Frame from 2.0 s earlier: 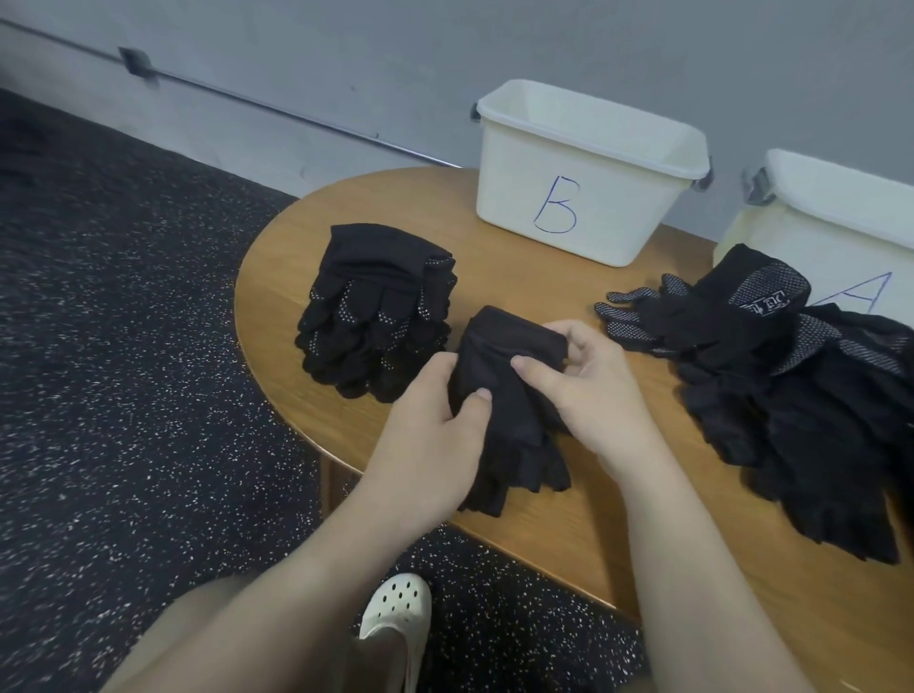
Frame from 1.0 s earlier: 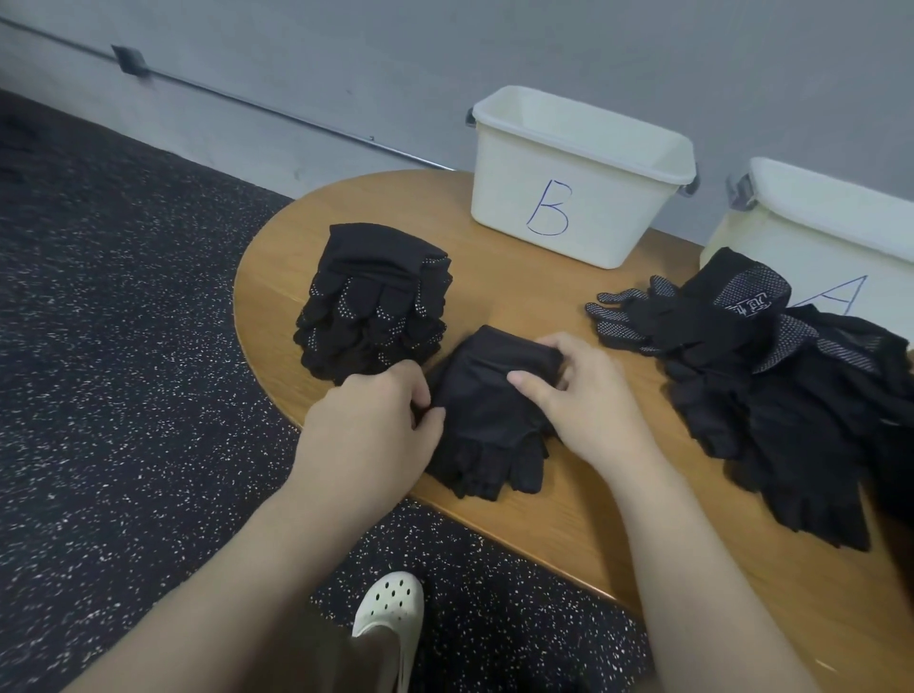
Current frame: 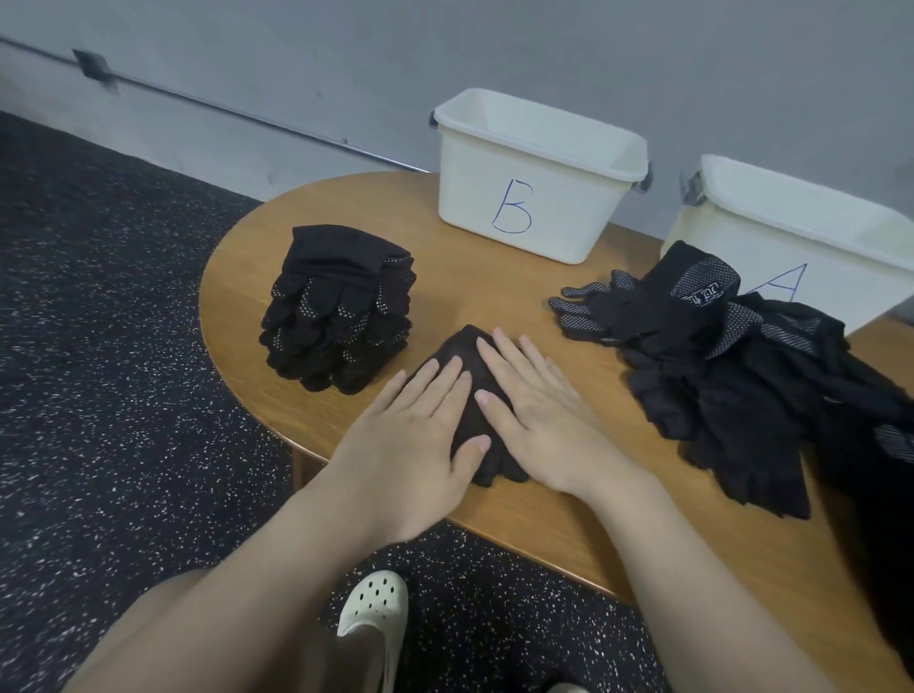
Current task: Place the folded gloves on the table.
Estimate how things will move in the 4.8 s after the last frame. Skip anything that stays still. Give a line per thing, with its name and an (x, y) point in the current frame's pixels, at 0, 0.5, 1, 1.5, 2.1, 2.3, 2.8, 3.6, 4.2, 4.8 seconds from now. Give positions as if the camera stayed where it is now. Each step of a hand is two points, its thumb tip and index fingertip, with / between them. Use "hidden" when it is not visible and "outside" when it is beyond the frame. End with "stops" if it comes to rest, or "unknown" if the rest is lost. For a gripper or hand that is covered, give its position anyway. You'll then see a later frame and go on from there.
black fingerless glove with 5.11 strap: (750, 436) (750, 436) (750, 420) (777, 424) (756, 440) (825, 446) (852, 416) (625, 479) (519, 394) (475, 392)
left hand: (482, 432)/(469, 358) (512, 422)/(475, 350) (660, 459)/(639, 406) (708, 440)/(709, 402) (714, 435)/(706, 356) (721, 431)/(716, 391) (734, 422)/(754, 384) (612, 387)/(624, 387) (467, 357)/(467, 369) (433, 376)/(417, 382)
right hand: (481, 389)/(478, 336) (585, 382)/(596, 343) (711, 450)/(745, 431) (815, 455)/(790, 434) (804, 469)/(776, 455) outside/(889, 468) (903, 438)/(876, 448) (643, 421)/(613, 431) (570, 343)/(581, 389) (511, 332)/(527, 350)

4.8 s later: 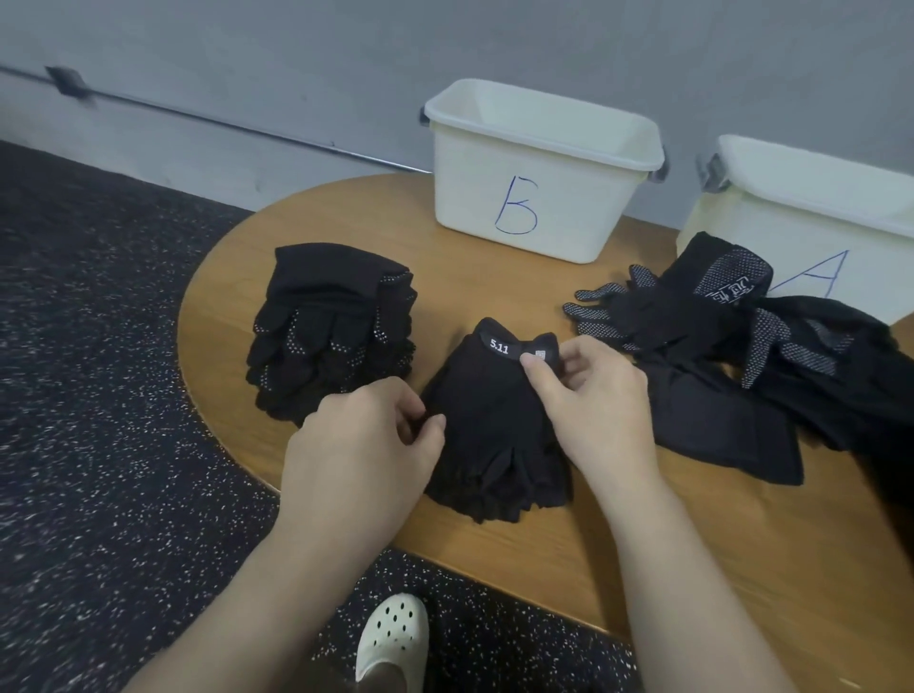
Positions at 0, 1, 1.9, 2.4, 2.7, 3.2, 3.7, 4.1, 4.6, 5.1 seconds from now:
black fingerless glove: hidden hidden hidden (499, 319) (498, 536) (517, 432) stops
black fingerless glove with 5.11 strap: (493, 424) (527, 430) (510, 431) (525, 419) (558, 410) (513, 300) (493, 298) (473, 293) (491, 297) (491, 297)
left hand: (444, 408)/(427, 417) (570, 502)/(528, 350) (474, 362)/(461, 330) (493, 362)/(501, 350) (515, 379)/(533, 382) (461, 330)/(455, 287) (486, 352)/(472, 298) (464, 367)/(482, 321) (473, 363)/(483, 325) (567, 375)/(575, 350)
right hand: (528, 350)/(546, 368) (526, 352)/(548, 340) (542, 367)/(557, 359) (556, 365)/(535, 353) (601, 355)/(572, 353) (541, 255)/(524, 261) (509, 270)/(513, 262) (468, 302)/(476, 258) (492, 295)/(494, 261) (750, 478)/(749, 447)

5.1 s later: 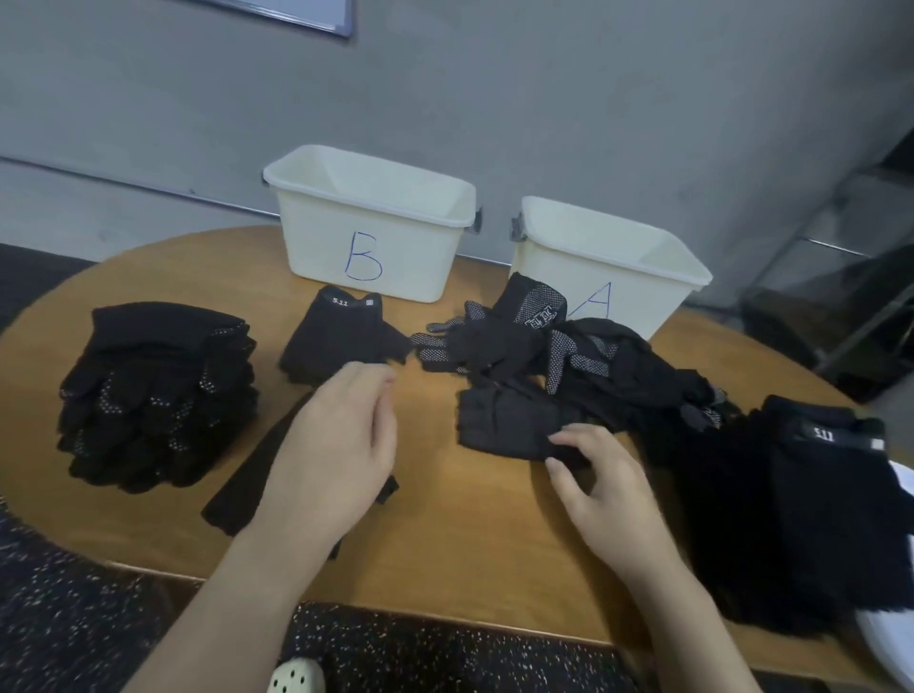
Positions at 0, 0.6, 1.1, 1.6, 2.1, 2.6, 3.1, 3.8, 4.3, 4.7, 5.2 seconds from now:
black fingerless glove with 5.11 strap: (517, 423) (560, 405) (581, 418) (617, 447) (513, 430) (301, 456) (285, 472) (312, 480) (371, 478) (360, 478) (352, 499)
left hand: (387, 401)/(396, 378) (528, 467)/(534, 422) (536, 451)/(538, 426) (522, 411)/(522, 425) (442, 429)/(452, 402) (252, 422)/(259, 409) (248, 441)/(250, 433) (269, 458)/(275, 452) (364, 467)/(367, 398) (380, 478)/(350, 403) (334, 420)/(321, 382)
right hand: (550, 464)/(548, 440) (555, 452)/(545, 430) (575, 441)/(559, 439) (545, 448)/(552, 428) (518, 391)/(503, 408) (354, 385)/(370, 418) (352, 409)/(380, 442) (372, 444)/(407, 455) (427, 412)/(412, 405) (384, 454)/(372, 404) (401, 444)/(392, 416)

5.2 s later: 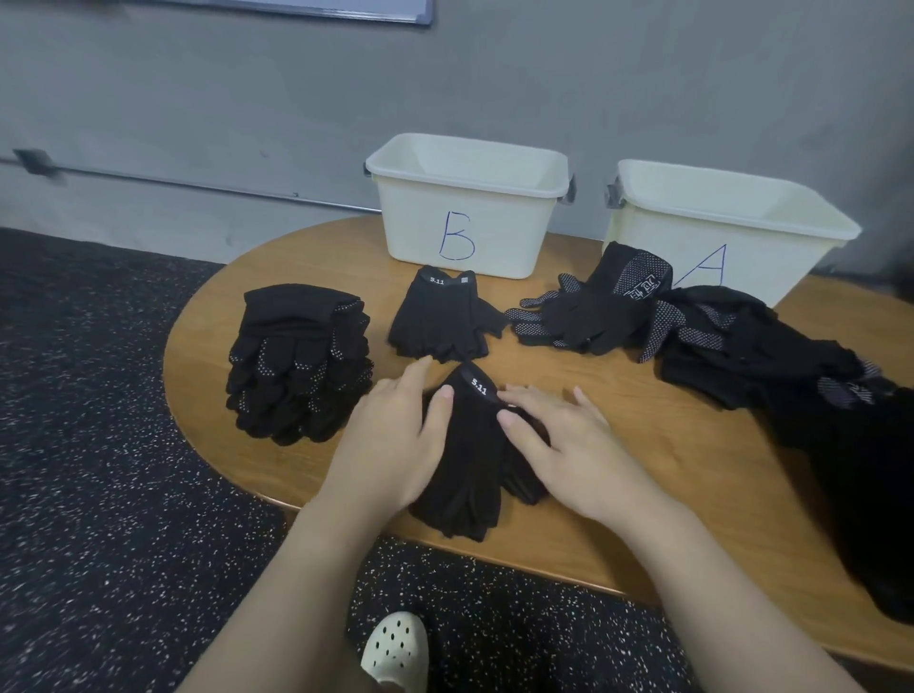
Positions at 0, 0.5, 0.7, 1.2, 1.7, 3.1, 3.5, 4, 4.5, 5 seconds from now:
black fingerless glove with 5.11 strap: (468, 454) (486, 471) (490, 469) (520, 433) (505, 377) (440, 310) stops
black glove with white grip dots: (591, 319) (591, 319) (591, 319) (591, 319) (591, 319) (591, 319) (591, 319) (582, 320) (589, 399) (606, 410)
left hand: (443, 386)/(428, 352) (480, 404)/(452, 390) (480, 403)/(465, 396) (497, 372)/(485, 363) (460, 367)/(469, 360) (427, 369)/(419, 329) (477, 392)/(477, 358) (536, 403)/(546, 375) (584, 438)/(567, 353) (595, 411)/(603, 418)
right hand: (506, 409)/(494, 386) (518, 432)/(534, 414) (520, 431)/(534, 405) (533, 394)/(514, 376) (526, 344)/(506, 331) (458, 283)/(471, 253) (562, 347)/(578, 319) (614, 333)/(608, 331) (620, 398)/(609, 398) (630, 431)/(619, 407)

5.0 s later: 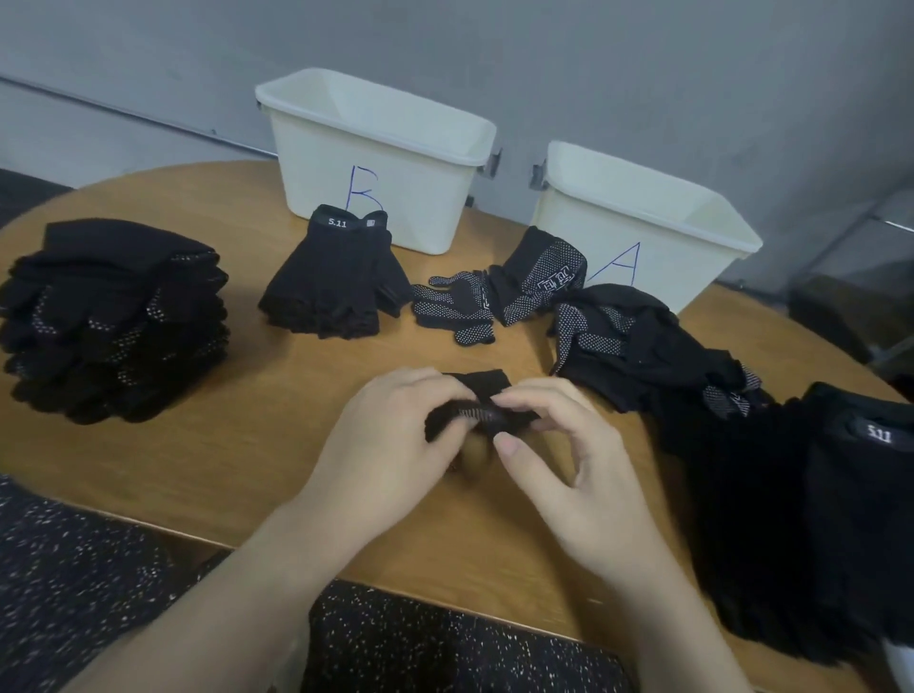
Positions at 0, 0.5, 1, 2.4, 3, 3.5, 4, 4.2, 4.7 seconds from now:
black glove with white grip dots: (478, 409) (476, 415) (532, 447) (423, 457) (414, 427) (420, 425) (432, 427) stops
left hand: (471, 408)/(480, 416) (440, 387)/(455, 368) (473, 392)/(490, 386) (398, 434)/(410, 406) (392, 425)/(409, 385) (402, 432)/(411, 391) (407, 431)/(413, 395) (412, 411)/(424, 381) (434, 425)/(421, 355)
right hand: (498, 434)/(494, 406) (523, 404)/(518, 400) (588, 395)/(569, 406) (454, 373)/(466, 394) (453, 401)/(454, 412) (421, 495)/(439, 495) (437, 473)/(460, 521) (458, 452)/(463, 467) (434, 460)/(448, 391)

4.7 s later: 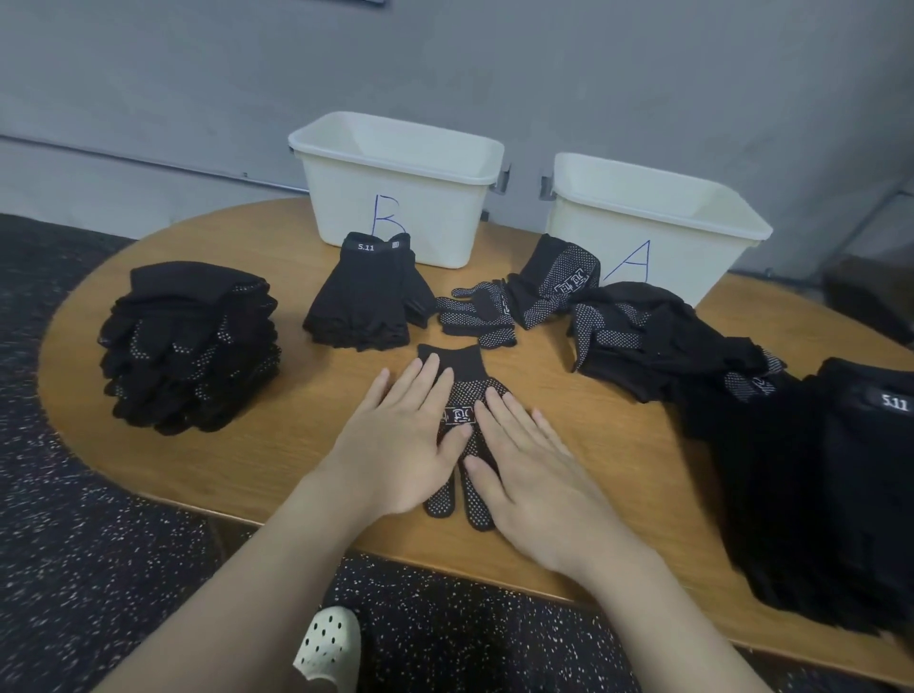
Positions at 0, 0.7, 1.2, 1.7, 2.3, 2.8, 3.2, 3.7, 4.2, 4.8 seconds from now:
black glove with white grip dots: (464, 421) (460, 443) stops
black glove with white grip dots: (480, 312) (480, 312) (480, 312) (484, 314) (548, 349) (594, 361) (569, 355) (502, 378) (509, 376) (479, 450)
left hand: (466, 420)/(449, 359) (443, 421)/(431, 358) (501, 457)/(463, 356) (454, 459)/(426, 355) (502, 419)/(481, 357) (580, 428)/(540, 315) (523, 392)/(544, 380) (487, 372)/(476, 399) (474, 363)/(479, 322) (454, 399)/(418, 446)
right hand: (467, 451)/(476, 389) (504, 417)/(499, 396) (500, 355)/(501, 325) (516, 334)/(505, 332) (598, 323)/(580, 335) (669, 322)/(640, 308) (631, 323)/(613, 332) (534, 379)/(520, 331) (541, 350)/(536, 356) (527, 366)/(527, 396)

